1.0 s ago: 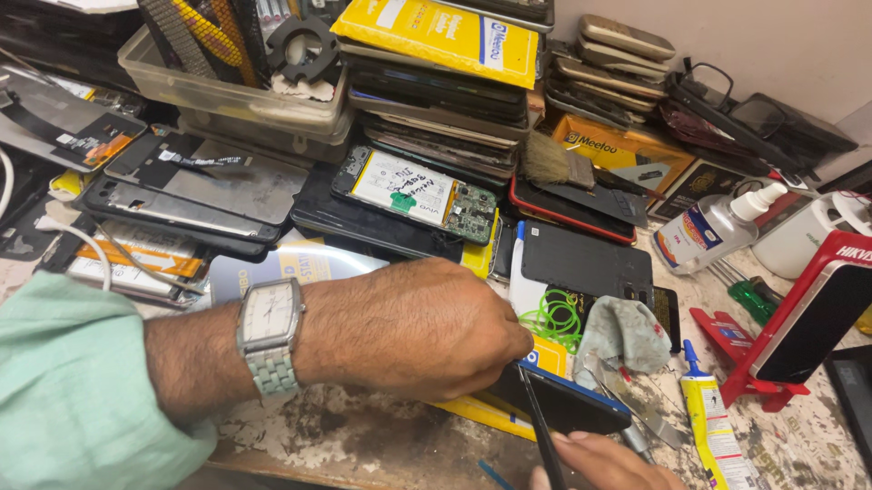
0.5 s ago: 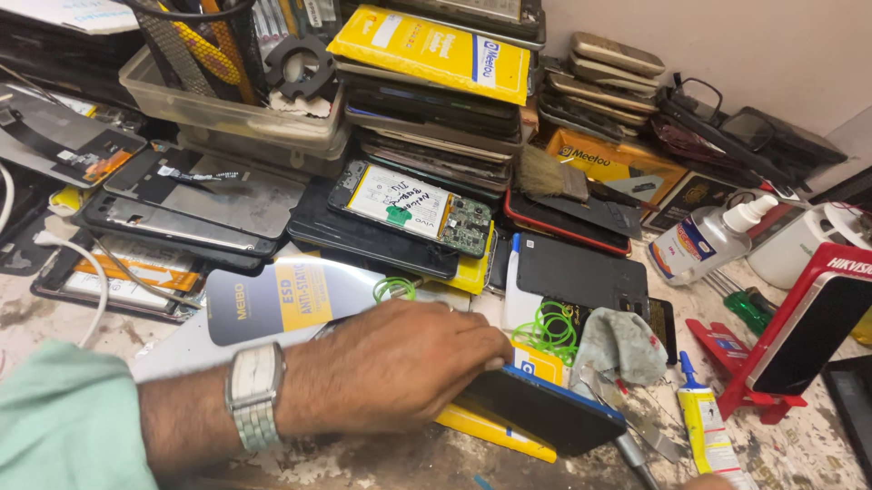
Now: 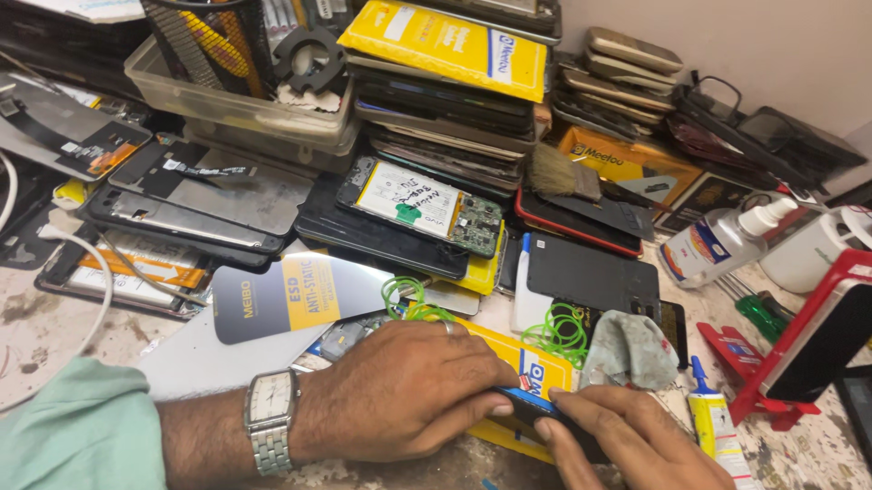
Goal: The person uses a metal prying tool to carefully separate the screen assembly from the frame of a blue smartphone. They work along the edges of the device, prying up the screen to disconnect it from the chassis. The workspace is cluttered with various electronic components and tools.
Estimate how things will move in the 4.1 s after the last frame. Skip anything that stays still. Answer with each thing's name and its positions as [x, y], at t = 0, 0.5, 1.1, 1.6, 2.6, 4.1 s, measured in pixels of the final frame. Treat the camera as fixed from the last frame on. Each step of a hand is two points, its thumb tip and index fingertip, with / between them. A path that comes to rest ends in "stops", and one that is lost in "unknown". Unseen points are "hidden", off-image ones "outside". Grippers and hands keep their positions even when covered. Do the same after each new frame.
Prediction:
blue smartphone: [525, 412] [534, 427] [531, 440] [525, 435] [523, 437] [553, 454]
left hand: [496, 412]/[502, 386] [500, 425]/[505, 400] [464, 435]/[512, 407] [454, 441]/[511, 419] [464, 436]/[506, 398] [509, 451]/[519, 389]
right hand: [555, 428]/[569, 402] [563, 437]/[579, 416] [563, 465]/[582, 442] [561, 462]/[582, 447] [563, 463]/[580, 441] outside/[596, 468]

